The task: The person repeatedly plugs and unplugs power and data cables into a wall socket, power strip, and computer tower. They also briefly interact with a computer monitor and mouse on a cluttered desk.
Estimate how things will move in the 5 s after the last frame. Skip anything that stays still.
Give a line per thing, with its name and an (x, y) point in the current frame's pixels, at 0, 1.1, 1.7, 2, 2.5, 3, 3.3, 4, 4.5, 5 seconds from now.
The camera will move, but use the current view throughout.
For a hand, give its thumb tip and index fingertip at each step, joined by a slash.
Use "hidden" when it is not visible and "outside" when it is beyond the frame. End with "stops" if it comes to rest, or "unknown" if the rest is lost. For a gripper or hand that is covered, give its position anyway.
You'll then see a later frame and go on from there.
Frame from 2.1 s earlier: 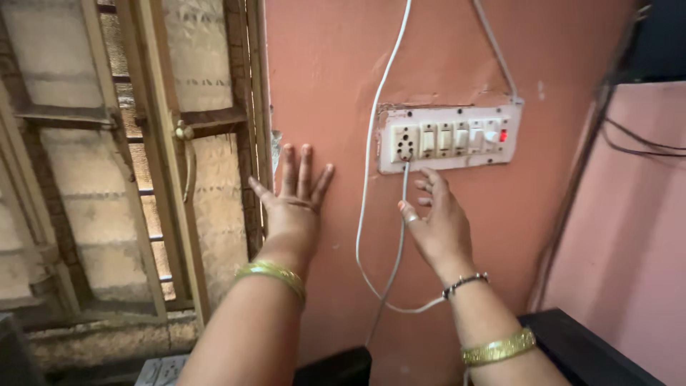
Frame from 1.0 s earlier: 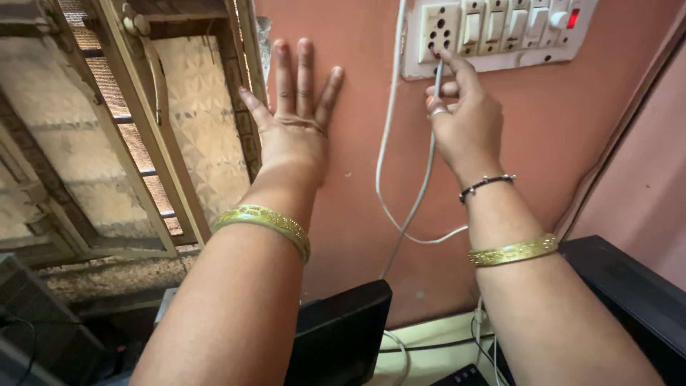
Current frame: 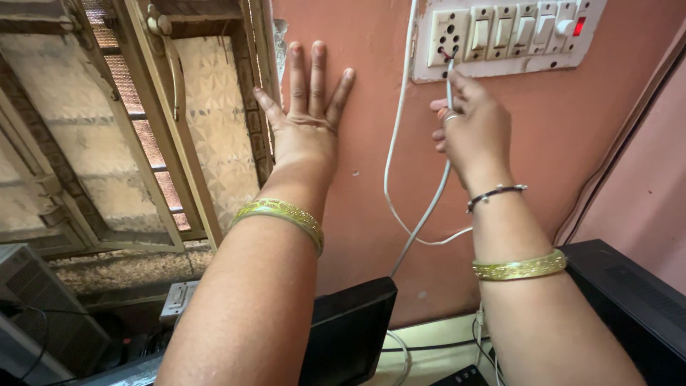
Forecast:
grey power cable: (445, 177) (442, 168) (440, 167) (437, 167) (440, 167) (438, 167) (445, 167) (437, 168) (440, 162) (435, 160)
right hand: (448, 112)/(452, 71) (444, 116)/(451, 71) (441, 111)/(449, 62) (438, 110)/(447, 59) (442, 98)/(441, 52) (441, 105)/(456, 49) (448, 97)/(459, 52) (440, 103)/(456, 51) (446, 105)/(467, 60) (484, 111)/(513, 57)

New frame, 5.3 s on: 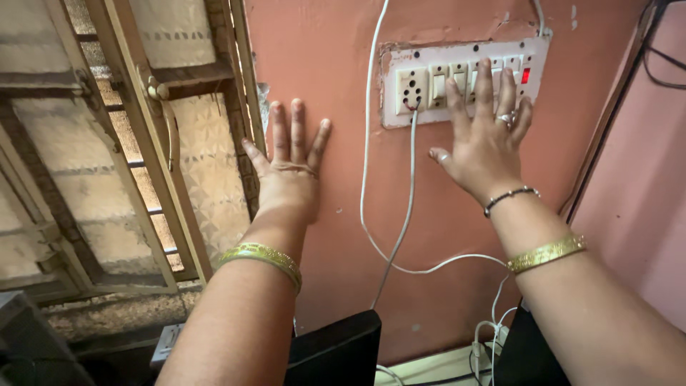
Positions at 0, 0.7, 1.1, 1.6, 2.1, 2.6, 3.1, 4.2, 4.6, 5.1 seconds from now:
left hand: (298, 193)/(326, 118) (292, 198)/(325, 120) (295, 212)/(322, 139) (195, 351)/(204, 281) outside/(239, 319) (287, 272)/(310, 221) (307, 226)/(326, 146) (303, 196)/(337, 138) stops
right hand: (431, 156)/(448, 83) (429, 156)/(438, 84) (437, 159)/(434, 101) (379, 280)/(381, 209) (372, 338)/(370, 269) (471, 161)/(451, 95) (445, 119)/(461, 79) (419, 142)/(423, 110) (416, 141)/(420, 99) (415, 142)/(422, 103)

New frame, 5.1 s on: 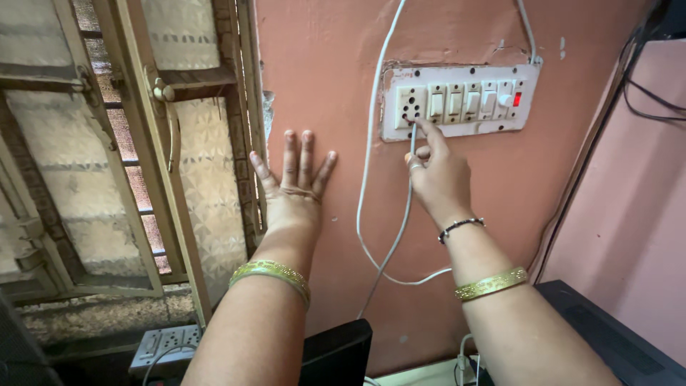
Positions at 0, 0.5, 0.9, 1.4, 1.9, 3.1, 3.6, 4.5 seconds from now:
left hand: (301, 203)/(333, 149) (299, 203)/(334, 151) (299, 199)/(335, 150) (269, 244)/(295, 190) outside unknown
right hand: (410, 158)/(417, 121) (408, 157)/(430, 123) (436, 166)/(448, 110) (387, 249)/(393, 180) outside outside outside unknown

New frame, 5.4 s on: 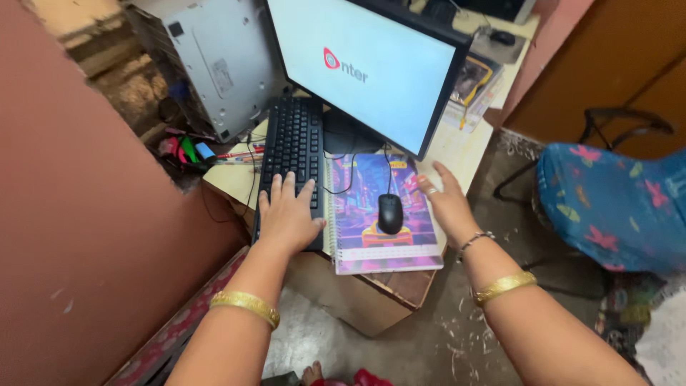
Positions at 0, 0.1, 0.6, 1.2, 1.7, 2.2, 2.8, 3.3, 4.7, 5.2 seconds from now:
black Enter monitor: (362, 70) (362, 70) (362, 70) (354, 44) (360, 36) (358, 54) stops
black wired mouse: (390, 213) (390, 213) (390, 213) (390, 213) (390, 213) (390, 213) (403, 193) (401, 196) (403, 198) (411, 204)
left hand: (325, 221)/(311, 179) (320, 218)/(306, 177) (293, 166)/(275, 151) (312, 98)/(326, 118) (308, 94)/(325, 108) (323, 131)/(329, 138) (317, 156)/(317, 153) (324, 167)/(326, 161) (389, 179)/(396, 183) (367, 172)/(374, 176)
right hand: (421, 179)/(435, 165) (396, 190)/(416, 171) (413, 168)/(447, 157) (465, 114)/(454, 103) (469, 80)/(456, 75) (423, 163)/(433, 161) (417, 189)/(407, 186) (426, 191)/(402, 185) (409, 199)/(407, 193) (403, 209)/(417, 207)

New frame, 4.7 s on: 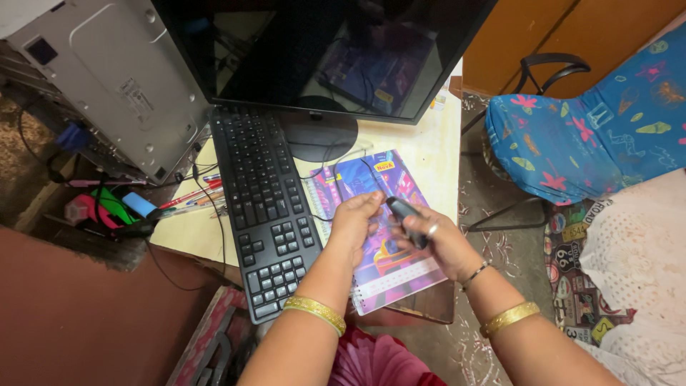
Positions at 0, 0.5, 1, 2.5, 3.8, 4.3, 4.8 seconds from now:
black wired mouse: (407, 220) (408, 219) (405, 246) hidden hidden hidden hidden
left hand: (377, 196)/(383, 198) (350, 193)/(355, 193) (321, 208)/(298, 176) outside (127, 34)/(46, 6) (93, 18)/(83, 28) (86, 19)/(75, 28)
right hand: (411, 218)/(399, 207) (400, 227)/(408, 217) (388, 215)/(404, 164) outside (118, 51)/(97, 15) (123, 39)/outside (116, 38)/(68, 16)

